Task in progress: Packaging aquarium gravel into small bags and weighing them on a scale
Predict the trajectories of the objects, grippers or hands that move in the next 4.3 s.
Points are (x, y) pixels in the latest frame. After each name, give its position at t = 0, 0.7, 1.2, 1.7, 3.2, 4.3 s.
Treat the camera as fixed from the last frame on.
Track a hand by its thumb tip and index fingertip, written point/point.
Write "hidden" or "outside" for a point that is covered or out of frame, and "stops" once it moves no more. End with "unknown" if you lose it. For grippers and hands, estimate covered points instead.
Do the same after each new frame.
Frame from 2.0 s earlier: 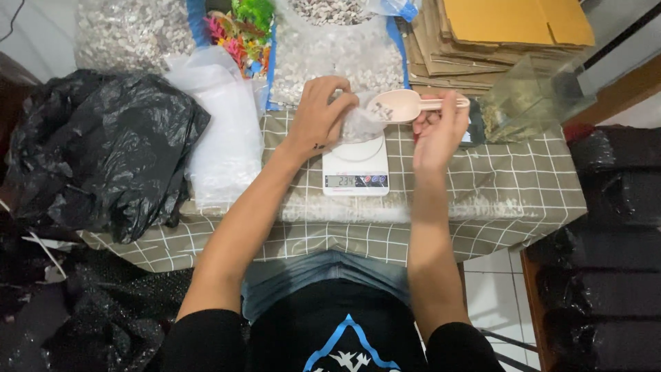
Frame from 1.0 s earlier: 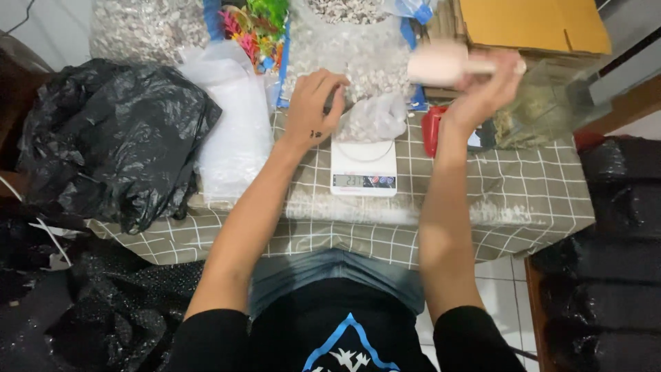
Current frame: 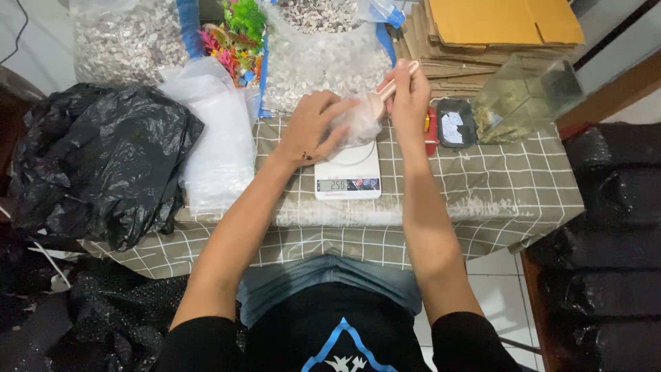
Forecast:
pale pink plastic scoop: (379, 101) (374, 105) (380, 97) (379, 98) (409, 100) (379, 103)
left hand: (347, 126)/(357, 102) (333, 124)/(348, 101) (341, 131)/(352, 100) (343, 113)/(353, 110) (331, 107)/(342, 101) (361, 149)/(357, 96)
right hand: (401, 62)/(390, 81) (404, 73)/(389, 90) (409, 63)/(393, 77) (412, 63)/(397, 76) (449, 58)/(432, 71) (406, 62)/(384, 84)

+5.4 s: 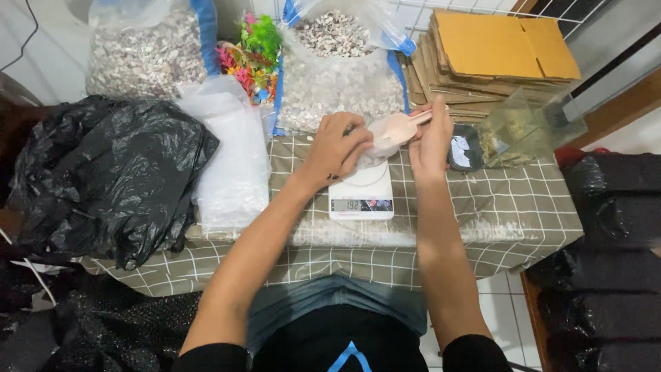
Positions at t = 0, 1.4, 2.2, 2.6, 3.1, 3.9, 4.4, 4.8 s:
pale pink plastic scoop: (403, 127) (426, 125) (405, 130) (401, 131) (398, 132) (388, 128) (418, 105) (407, 50)
left hand: (370, 143)/(369, 139) (356, 136)/(373, 121) (374, 171)/(374, 127) (374, 167)/(373, 129) (376, 167)/(368, 135) (376, 146)/(385, 129) (356, 141)/(356, 142) (347, 129)/(353, 122)
right hand: (442, 97)/(426, 108) (477, 89)/(453, 97) (442, 88)/(419, 103) (428, 87)/(407, 104) (420, 85)/(400, 102) (414, 88)/(399, 102) (473, 87)/(452, 96) (418, 56)/(413, 43)

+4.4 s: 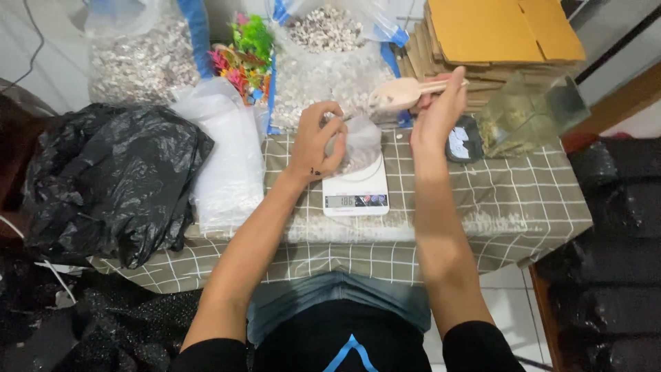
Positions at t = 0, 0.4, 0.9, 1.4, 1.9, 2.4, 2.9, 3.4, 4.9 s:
pale pink plastic scoop: (407, 93) (391, 37) (414, 93) (397, 120) (392, 123) (387, 120) (382, 117) (383, 117) (375, 54)
left hand: (340, 133)/(341, 133) (331, 121)/(337, 113) (335, 123)/(344, 118) (342, 130)/(350, 124) (351, 153)/(357, 129) (361, 170)/(357, 128) (365, 164)/(354, 119) (370, 159)/(365, 113) (321, 120)/(328, 117)
right hand: (462, 71)/(441, 82) (402, 42)/(396, 30) (474, 77)/(448, 75) (440, 75)/(415, 84) (429, 87)/(411, 96) (424, 87)/(407, 97) (409, 80)/(389, 100) (410, 82)/(393, 94) (406, 50)/(394, 49)

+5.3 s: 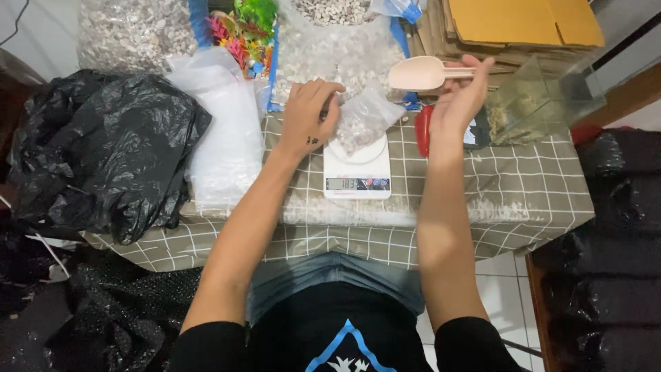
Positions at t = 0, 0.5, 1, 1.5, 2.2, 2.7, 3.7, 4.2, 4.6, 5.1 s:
pale pink plastic scoop: (429, 73) (421, 84) (404, 95) (402, 105) (407, 116) (397, 133) (415, 45) (381, 1) (451, 71) (417, 125)
small clear bag of gravel: (366, 120) (366, 120) (369, 120) (372, 122) (378, 122) (375, 134) (366, 127) (366, 127) (366, 127) (376, 126)
left hand: (333, 99)/(342, 95) (344, 100)/(352, 91) (373, 141)/(374, 94) (366, 138)/(379, 99) (365, 133)/(360, 103) (375, 151)/(365, 110) (338, 71)/(342, 64) (306, 48)/(311, 47) (335, 101)/(339, 100) (388, 128)/(378, 108)
right hand: (489, 63)/(463, 57) (486, 60)/(456, 58) (454, 60)/(425, 62) (435, 59)/(415, 70) (415, 116)/(425, 113) (407, 133)/(409, 133) (428, 43)/(433, 50) (397, 9)/(393, 3) (479, 68)/(473, 71) (436, 122)/(436, 124)

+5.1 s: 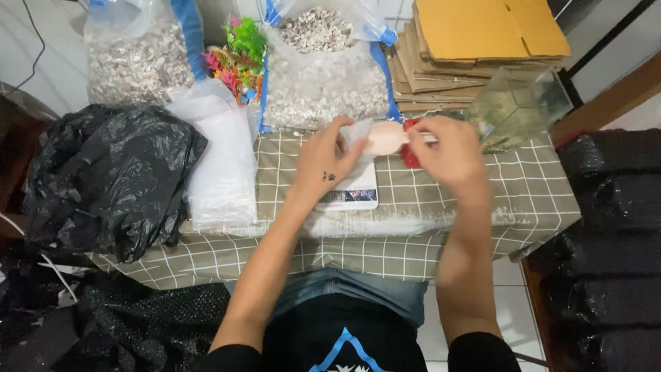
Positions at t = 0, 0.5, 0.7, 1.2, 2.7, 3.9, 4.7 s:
pale pink plastic scoop: (393, 138) (381, 134) (378, 136) (367, 136) (419, 120) (360, 27) (387, 132)
left hand: (365, 143)/(355, 125) (339, 133)/(343, 114) (333, 158)/(329, 136) (335, 162)/(330, 135) (310, 107)/(315, 101) (280, 97)/(284, 90) (350, 170)/(343, 123)
right hand: (410, 135)/(412, 137) (394, 128)/(393, 127) (392, 133)/(389, 134) (382, 131)/(379, 134) (442, 117)/(438, 124) (373, 32)/(372, 22) (402, 130)/(397, 124)

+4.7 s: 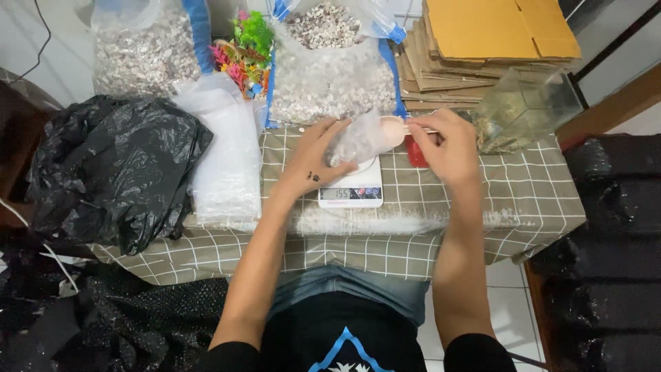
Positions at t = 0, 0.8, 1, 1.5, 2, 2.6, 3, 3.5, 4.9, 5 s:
pale pink plastic scoop: (395, 130) (410, 129) (425, 127) (440, 128) (406, 131) (411, 131) (420, 130) (418, 132) (426, 110) (412, 129)
left hand: (357, 168)/(351, 120) (341, 133)/(334, 111) (324, 116)/(324, 103) (311, 112)/(315, 101) (325, 117)/(330, 111) (323, 118)/(328, 111) (319, 117)/(324, 111) (321, 117)/(326, 112) (323, 130)/(326, 121) (330, 133)/(331, 121)
right hand: (410, 128)/(405, 123) (428, 124)/(425, 124) (449, 123)/(442, 124) (464, 125)/(461, 126) (423, 125)/(417, 125) (431, 126)/(424, 130) (441, 127)/(436, 134) (437, 128)/(433, 136) (445, 110)/(447, 112) (429, 125)/(429, 126)

